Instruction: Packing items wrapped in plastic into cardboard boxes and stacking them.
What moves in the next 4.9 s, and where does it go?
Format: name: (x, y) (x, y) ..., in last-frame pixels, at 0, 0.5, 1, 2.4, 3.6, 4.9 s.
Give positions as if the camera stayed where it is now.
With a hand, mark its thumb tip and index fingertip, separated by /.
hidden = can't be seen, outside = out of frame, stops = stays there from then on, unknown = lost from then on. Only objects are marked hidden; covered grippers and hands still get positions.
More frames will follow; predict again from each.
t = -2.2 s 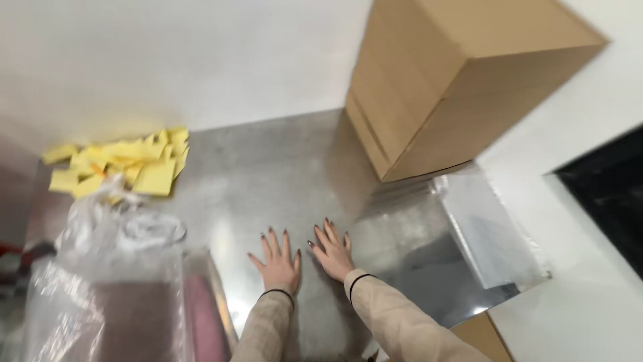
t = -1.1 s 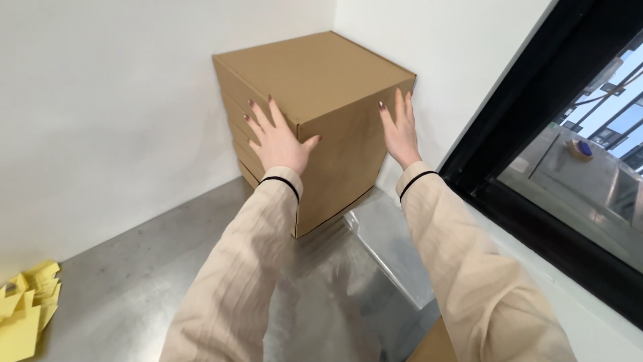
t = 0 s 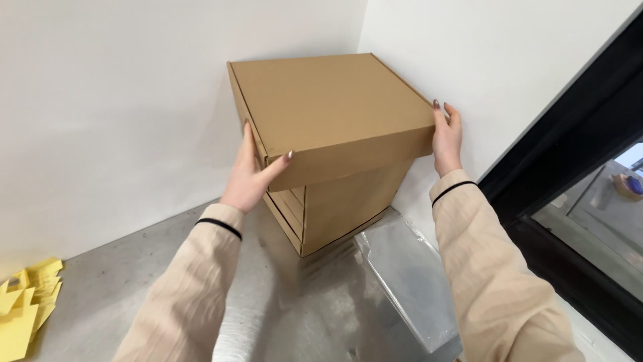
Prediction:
brown cardboard mailer box: (332, 113) (329, 128) (198, 218) (175, 306) (181, 298) (167, 312)
left hand: (293, 152)/(248, 119) (248, 167)/(217, 134) outside outside outside outside
right hand: (436, 100)/(448, 105) (423, 134)/(436, 124) (326, 223)/(335, 202) (243, 324)/(255, 296) (249, 313)/(269, 311) (253, 309)/(258, 300)

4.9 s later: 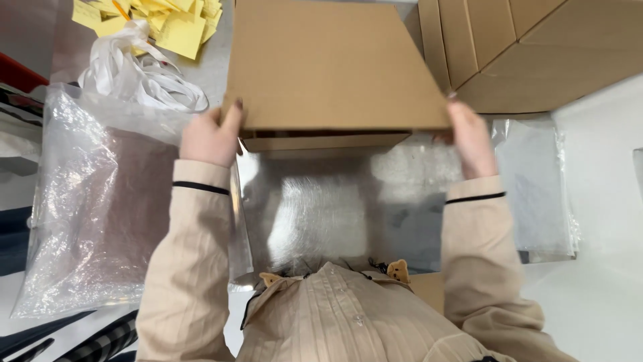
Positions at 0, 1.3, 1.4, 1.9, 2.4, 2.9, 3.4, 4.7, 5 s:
brown cardboard mailer box: (327, 78) (327, 41) stops
mauve garment in clear plastic bag: (116, 206) (116, 206) (116, 206) (116, 206) (116, 206) (116, 206) outside (31, 244) (64, 174)
left hand: (240, 104)/(234, 123) outside outside outside (233, 53)/(215, 43) (88, 223)/(54, 219) (39, 304)/(5, 325) (49, 284)/(52, 283) (32, 210)/(36, 214)
right hand: (442, 104)/(434, 104) outside outside outside (393, 3)/outside (196, 118)/(188, 91) (104, 144)/(118, 108) (143, 163)/(137, 139) (185, 109)/(186, 83)

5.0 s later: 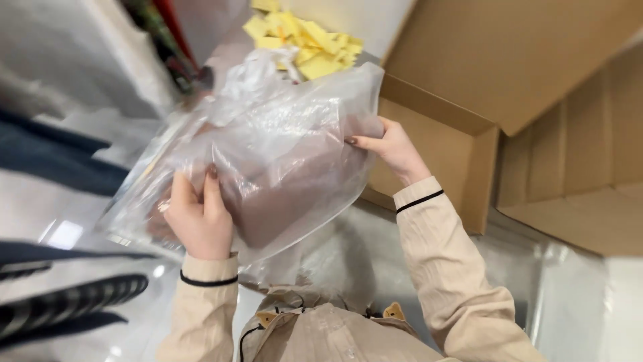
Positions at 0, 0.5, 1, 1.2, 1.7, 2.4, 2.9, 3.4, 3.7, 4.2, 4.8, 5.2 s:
brown cardboard mailer box: (442, 121) (442, 121) (442, 121) (442, 121) (442, 121) (434, 127) (430, 153) (438, 165) (423, 168) (417, 166) (469, 134) (494, 85)
mauve garment in clear plastic bag: (281, 166) (431, 152) (424, 146) (428, 144) (424, 149) (424, 149) (424, 149) hidden hidden hidden hidden hidden
left hand: (208, 172)/(209, 176) (389, 103)/(384, 102) (395, 121)/(385, 91) (414, 148)/(409, 121) (426, 82)/(427, 51) (396, 29)/(384, 39) (394, 97)/(386, 83) (352, 185)/(375, 155) (329, 209)/(357, 191) (336, 212)/(357, 188) (392, 102)/(398, 59) (425, 19)/(422, 25)
right hand: (343, 145)/(351, 126) (479, 148)/(485, 153) (457, 156)/(497, 153) (440, 156)/(466, 140) (513, 124)/(558, 112) (555, 100)/(551, 124) (514, 155)/(520, 172) (517, 251)/(558, 230) (492, 270)/(494, 245) (469, 265)/(477, 243) (599, 190)/(600, 169) outside/(640, 97)

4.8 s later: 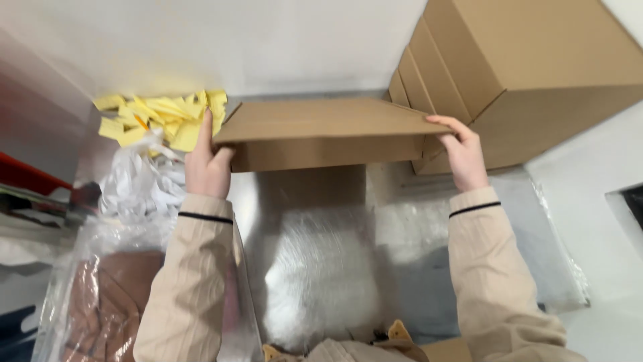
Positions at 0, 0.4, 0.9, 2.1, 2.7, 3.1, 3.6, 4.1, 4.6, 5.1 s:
brown cardboard mailer box: (323, 136) (322, 81) (320, 65) (322, 140) (312, 159) (313, 161) (310, 159) (314, 169) (316, 176) (319, 176)
left hand: (226, 152)/(210, 112) (219, 64)/(225, 67) (220, 3)/(228, 28) (246, 171)/(220, 154) (284, 209)/(255, 185) (305, 171)/(285, 149) (289, 210)/(271, 188) (297, 220)/(273, 193) (305, 243)/(275, 197) (295, 240)/(274, 194)
right hand: (438, 134)/(428, 117) (434, 55)/(427, 44) (436, 28)/(424, 22) (409, 161)/(432, 133) (359, 200)/(378, 179) (310, 166)/(325, 145) (345, 197)/(357, 174) (356, 194)/(375, 177) (365, 199)/(386, 184) (363, 215)/(386, 191)

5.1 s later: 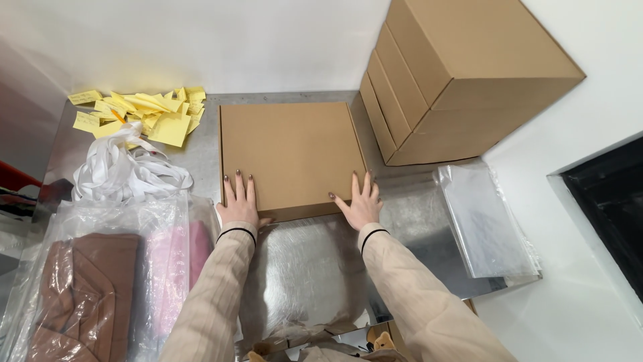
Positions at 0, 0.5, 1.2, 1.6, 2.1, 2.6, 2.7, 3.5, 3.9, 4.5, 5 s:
brown cardboard mailer box: (291, 158) (290, 158) (291, 150) (294, 133) (293, 124) (288, 122) (287, 122) (269, 123) stops
brown cardboard mailer box: (482, 42) (482, 42) (482, 42) (482, 42) (482, 42) (482, 42) (482, 42) (482, 42) (495, 36) (493, 45) (487, 61)
left hand: (271, 221)/(250, 177) (280, 231)/(252, 190) (276, 220)/(254, 181) (277, 195)/(257, 156) (279, 178)/(261, 143) (276, 182)/(262, 144) (273, 185)/(261, 145) (459, 107)/(429, 56) (456, 90)/(433, 35) (420, 82)/(398, 27) (435, 59)/(413, 34)
right hand: (333, 195)/(355, 174) (322, 216)/(343, 179) (328, 206)/(341, 168) (328, 185)/(339, 147) (329, 169)/(338, 133) (330, 170)/(338, 133) (333, 170)/(341, 137) (474, 166)/(490, 146) (507, 154)/(525, 135) (587, 103)/(603, 112) (574, 92)/(580, 96)

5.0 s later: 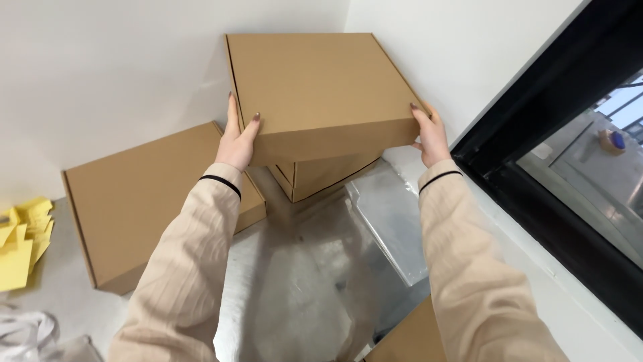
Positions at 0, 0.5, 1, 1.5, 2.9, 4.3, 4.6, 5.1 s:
brown cardboard mailer box: (321, 93) (314, 167) (286, 304) outside outside outside (197, 330) (210, 302)
left hand: (260, 113)/(230, 90) (240, 271)/(203, 231) outside outside outside outside outside outside
right hand: (409, 100)/(420, 98) (428, 205)/(436, 188) (411, 346)/(417, 315) outside outside (357, 321)/(351, 301) (293, 279)/(298, 260) (277, 204)/(288, 193)

